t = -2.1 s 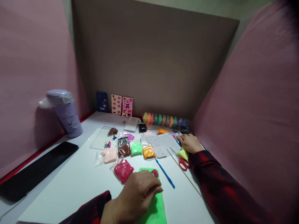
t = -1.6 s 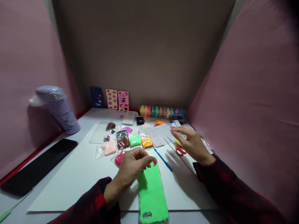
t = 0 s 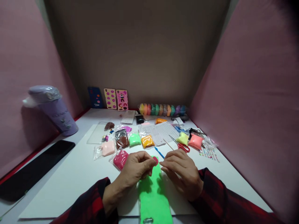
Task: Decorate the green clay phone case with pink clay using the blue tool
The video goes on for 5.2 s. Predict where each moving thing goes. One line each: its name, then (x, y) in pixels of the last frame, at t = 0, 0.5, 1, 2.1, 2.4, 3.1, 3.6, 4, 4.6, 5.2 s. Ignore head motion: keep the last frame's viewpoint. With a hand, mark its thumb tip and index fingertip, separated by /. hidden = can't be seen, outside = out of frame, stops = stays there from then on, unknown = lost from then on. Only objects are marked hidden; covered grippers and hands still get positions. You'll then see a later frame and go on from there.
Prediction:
long wooden skewer: (168, 144) (168, 144) (168, 144) (168, 144) (168, 144) (168, 144) (168, 144) (168, 144) (168, 144) (183, 161)
small piece of pink clay: (150, 172) (151, 171) (153, 177) (156, 176) (158, 179) hidden hidden hidden hidden hidden
left hand: (159, 158)/(152, 166) (159, 157)/(153, 167) (159, 158)/(157, 173) (162, 159)/(158, 178) (164, 162)/(160, 176) (166, 165)/(159, 170) (165, 167)/(160, 170) (160, 159)/(157, 169) (156, 155)/(151, 163) (154, 152)/(147, 161)
right hand: (164, 167)/(161, 167) (165, 169)/(161, 168) (167, 168)/(160, 166) (165, 168)/(163, 172) (166, 166)/(163, 169) (166, 168)/(164, 169) (167, 170)/(162, 170) (168, 168)/(163, 169) (182, 146)/(181, 150) (191, 162)/(183, 158)

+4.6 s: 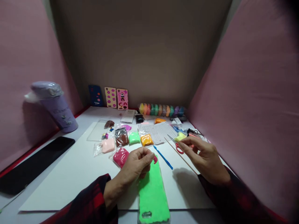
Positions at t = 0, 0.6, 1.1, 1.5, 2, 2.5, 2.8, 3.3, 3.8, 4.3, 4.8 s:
long wooden skewer: (185, 162) (181, 158) (173, 176) (220, 137) (183, 128) (188, 131) (189, 132) (194, 133) (221, 142) (221, 173) (209, 179)
left hand: (155, 152)/(150, 160) (154, 149)/(146, 158) (152, 148)/(148, 157) (154, 151)/(149, 157) (153, 150)/(147, 155) (150, 138)/(146, 148) (151, 140)/(146, 141) (155, 148)/(150, 152) (151, 147)/(147, 150) (154, 147)/(149, 155) (153, 147)/(150, 156)
right hand: (180, 144)/(179, 148) (188, 161)/(181, 157) (181, 147)/(171, 141) (183, 125)/(175, 123) (171, 137)/(170, 145) (174, 139)/(171, 147) (173, 140)/(170, 148) (174, 141)/(170, 148) (181, 145)/(171, 149) (183, 155)/(171, 156) (181, 163)/(169, 160)

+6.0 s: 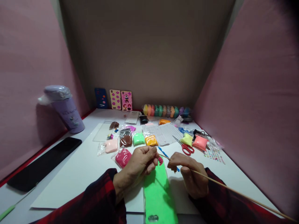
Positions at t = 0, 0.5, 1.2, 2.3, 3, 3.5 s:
long wooden skewer: (219, 183) (219, 184) (219, 184) (226, 164) (227, 169) (230, 178)
left hand: (158, 146)/(158, 158) (160, 146)/(159, 161) (158, 146)/(159, 161) (159, 149)/(156, 154) (162, 152)/(159, 155) (163, 151)/(159, 153)
right hand: (183, 168)/(169, 168) (184, 169)/(169, 168) (183, 168)/(169, 168) (185, 155)/(174, 159) (187, 159)/(174, 160) (190, 156)/(176, 153)

